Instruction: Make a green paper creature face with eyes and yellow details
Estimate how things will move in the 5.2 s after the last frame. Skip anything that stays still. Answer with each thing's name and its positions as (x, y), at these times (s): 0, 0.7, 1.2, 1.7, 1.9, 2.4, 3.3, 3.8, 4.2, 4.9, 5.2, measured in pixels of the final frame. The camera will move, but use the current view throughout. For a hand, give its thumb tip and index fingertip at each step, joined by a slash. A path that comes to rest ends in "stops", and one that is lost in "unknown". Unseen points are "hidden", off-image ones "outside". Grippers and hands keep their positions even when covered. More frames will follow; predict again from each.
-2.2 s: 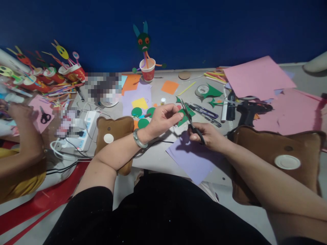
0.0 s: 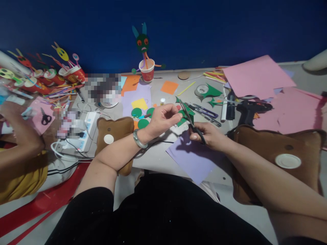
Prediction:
black-handled scissors: (192, 123) (191, 122) (191, 121) (202, 114) (206, 111) (207, 112) (190, 123) stops
small green paper circle: hidden (181, 112) (182, 111) (181, 119) (186, 123) (189, 122) (182, 113) stops
green paper scrap: (184, 116) (185, 116) (181, 126) (177, 134) stops
left hand: (190, 114)/(174, 118) (188, 110)/(176, 114) (187, 109)/(176, 115) (185, 120)/(178, 122) (195, 123)/(182, 125) (198, 123)/(185, 124) (187, 112)/(174, 115) (185, 113)/(172, 115) stops

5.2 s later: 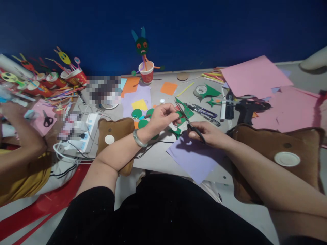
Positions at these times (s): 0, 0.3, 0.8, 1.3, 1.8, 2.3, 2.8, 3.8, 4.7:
small green paper circle: (179, 114) (180, 114) (179, 112) stops
left hand: (184, 114)/(173, 115) (183, 114)/(173, 116) (185, 111)/(173, 114) (184, 111)/(178, 109) (185, 112)/(178, 111) (185, 113)/(178, 111) (183, 109)/(179, 109) (181, 107)/(174, 108) (183, 109)/(173, 112)
right hand: (185, 136)/(191, 137) (185, 134)/(192, 136) (184, 131)/(198, 133) (188, 130)/(193, 134) (186, 133)/(193, 135) (185, 134)/(193, 135) (185, 127)/(195, 132) (187, 128)/(191, 134) (186, 131)/(191, 136)

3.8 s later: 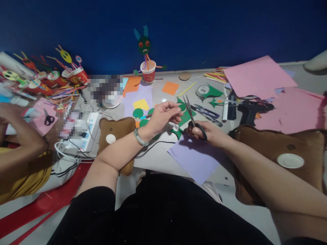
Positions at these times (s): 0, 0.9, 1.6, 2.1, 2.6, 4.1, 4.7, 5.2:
black-handled scissors: (193, 120) (191, 122) (191, 121) (191, 122) (190, 121) (190, 122) (208, 108) (203, 109)
small green paper circle: (182, 108) (182, 110) (182, 111) (182, 110) (182, 110) (182, 111) (182, 111) (168, 131)
left hand: (184, 107)/(176, 108) (185, 109)/(175, 112) (185, 110)/(175, 113) (186, 109)/(175, 113) (184, 110)/(175, 112) (186, 111)/(176, 111) (179, 111)/(176, 113) (164, 135)/(163, 134)
right hand: (190, 128)/(192, 134) (189, 132)/(193, 137) (187, 132)/(193, 136) (186, 132)/(192, 136) (186, 131)/(194, 136) (188, 132)/(193, 136) (192, 116)/(201, 124) (188, 116)/(202, 122)

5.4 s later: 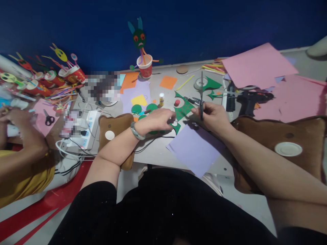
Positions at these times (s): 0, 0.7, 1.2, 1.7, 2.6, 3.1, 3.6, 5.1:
black-handled scissors: (202, 102) (197, 107) (208, 103) (207, 102) (228, 92) (193, 113) stops
green paper scrap: (176, 127) (181, 117) (184, 110) (183, 104) (170, 88) (181, 99) (182, 103) (181, 103)
left hand: (170, 126)/(171, 123) (183, 119)/(180, 117) (188, 107)/(178, 112) (191, 104)/(179, 107) (168, 87)/(161, 92) (182, 99)/(169, 104) (185, 102)/(171, 107) (186, 99)/(170, 106)
right hand: (187, 109)/(201, 115) (183, 119)/(192, 120) (187, 115)/(195, 116) (189, 114)/(194, 115) (203, 102)/(208, 108) (184, 127)/(190, 124) (186, 127)/(192, 126) (188, 125)/(194, 127)

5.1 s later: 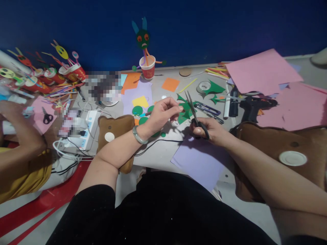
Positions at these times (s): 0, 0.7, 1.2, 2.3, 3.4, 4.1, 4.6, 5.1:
black-handled scissors: (196, 118) (195, 118) (197, 117) (213, 109) (194, 118) stops
green paper scrap: (186, 108) (184, 108) (185, 107) (192, 116) (185, 107) (186, 108) (185, 108) (183, 107)
left hand: (190, 103)/(173, 110) (189, 101)/(172, 107) (189, 101)/(175, 106) (202, 119)/(186, 123) (193, 107)/(185, 115) (195, 108)/(186, 114) (195, 108)/(185, 115) (194, 107)/(183, 114)
right hand: (190, 129)/(195, 131) (189, 129)/(197, 132) (189, 128)/(198, 131) (191, 120)/(198, 122) (185, 133)/(190, 131) (186, 133)/(192, 132) (187, 132)/(194, 133) (186, 132)/(196, 134)

